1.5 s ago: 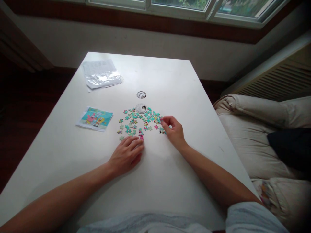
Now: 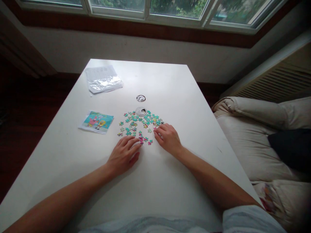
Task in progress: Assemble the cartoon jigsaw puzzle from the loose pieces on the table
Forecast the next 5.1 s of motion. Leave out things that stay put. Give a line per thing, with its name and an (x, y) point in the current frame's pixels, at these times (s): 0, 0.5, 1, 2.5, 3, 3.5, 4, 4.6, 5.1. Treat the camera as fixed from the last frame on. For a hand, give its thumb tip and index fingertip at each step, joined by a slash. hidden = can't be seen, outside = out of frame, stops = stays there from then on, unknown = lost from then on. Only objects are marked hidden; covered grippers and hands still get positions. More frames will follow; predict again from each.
pink and yellow puzzle piece: (155, 130) (151, 135) (150, 136) hidden hidden hidden hidden hidden hidden
pink and green puzzle piece: (134, 129) (134, 129) (134, 129) hidden hidden (135, 129) (134, 131) (137, 136) (137, 137)
left hand: (137, 152)/(142, 146) (135, 149)/(138, 140) (132, 145)/(136, 139) (136, 139)/(137, 129) (136, 128)/(139, 125) (136, 128)/(137, 127) (136, 131)/(138, 130) (136, 135)/(137, 136) (137, 137)/(137, 135)
right hand: (155, 132)/(154, 134) (153, 137)/(152, 139) (154, 135)/(153, 137) (151, 139)/(150, 141) (151, 139)/(150, 140) (150, 139)/(150, 141) stops

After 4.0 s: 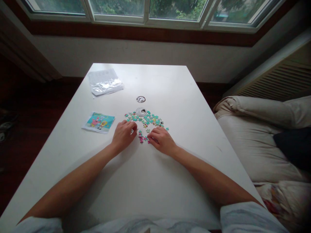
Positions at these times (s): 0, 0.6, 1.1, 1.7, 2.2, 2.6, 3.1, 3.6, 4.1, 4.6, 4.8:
pink and green puzzle piece: (134, 130) (137, 135) (137, 136) (140, 138) (142, 139) (143, 142) (142, 145) stops
left hand: (136, 130)/(137, 130) (136, 135)/(137, 135) (137, 136)/(137, 135) (139, 137)/(140, 137) (141, 139)/(140, 137) (141, 143)/(141, 143) stops
right hand: (149, 139)/(148, 140) (148, 139)/(148, 140) (148, 140)/(147, 141) (145, 141)/(145, 141) (145, 141)/(146, 140) (145, 143)/(145, 143) (144, 145)/(145, 144) stops

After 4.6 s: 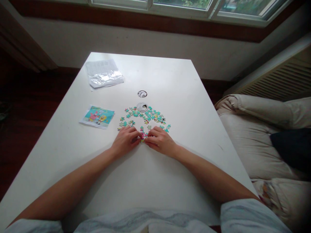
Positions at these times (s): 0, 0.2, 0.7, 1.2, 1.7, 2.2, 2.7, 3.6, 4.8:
left hand: (140, 139)/(141, 139) (140, 138)/(141, 139) (141, 138)/(142, 139) (141, 138)/(142, 139) (141, 139)/(142, 140) (141, 142)/(144, 140) (141, 145)/(144, 142) (143, 148)/(143, 137) (120, 129)/(119, 130)
right hand: (146, 143)/(145, 142) (146, 143)/(146, 142) (145, 147)/(145, 145) (146, 146)/(145, 144) (146, 144)/(145, 144) (148, 141)/(146, 140) (150, 136)/(149, 137) (153, 130)/(151, 132) (154, 129)/(153, 132)

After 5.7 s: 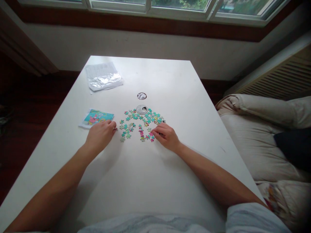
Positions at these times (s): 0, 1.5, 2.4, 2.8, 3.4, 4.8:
yellow-green patterned puzzle piece: (116, 128) (133, 136) (139, 137) (138, 138) (138, 137) (140, 136)
left hand: (115, 129)/(115, 129) (133, 139)/(135, 138) (139, 139)/(141, 137) (137, 138)/(138, 138) (136, 138)/(136, 139) (139, 138)/(141, 136)

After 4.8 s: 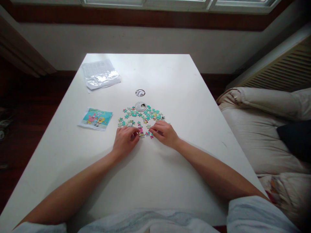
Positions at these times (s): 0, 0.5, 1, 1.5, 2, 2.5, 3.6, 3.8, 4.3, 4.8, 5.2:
right hand: (150, 131)/(150, 133) (150, 131)/(150, 133) (150, 131)/(150, 134) (150, 131)/(150, 134) (150, 131)/(150, 133) (150, 131)/(150, 134) (146, 142)/(140, 139) (146, 142)/(140, 139) (149, 135)/(146, 135) (144, 142)/(145, 139) (145, 139)/(144, 138)

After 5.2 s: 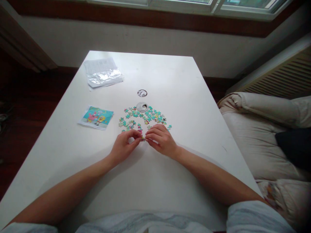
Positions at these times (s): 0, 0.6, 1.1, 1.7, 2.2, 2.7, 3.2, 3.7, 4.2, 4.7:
left hand: (142, 138)/(142, 139) (141, 141)/(142, 141) (139, 142)/(143, 140) (139, 144)/(146, 138) (140, 140)/(142, 134) (138, 138)/(137, 138) (137, 136)/(136, 136) (131, 139)/(135, 137) (131, 139)/(133, 141) (133, 139)/(133, 141)
right hand: (146, 140)/(145, 140) (145, 144)/(146, 143) (146, 142)/(146, 142) (146, 142)/(146, 141) (147, 139)/(148, 140) (147, 140)/(148, 140) (151, 134)/(151, 136) (171, 116)/(170, 119) (153, 141)/(155, 139) (150, 141)/(151, 138)

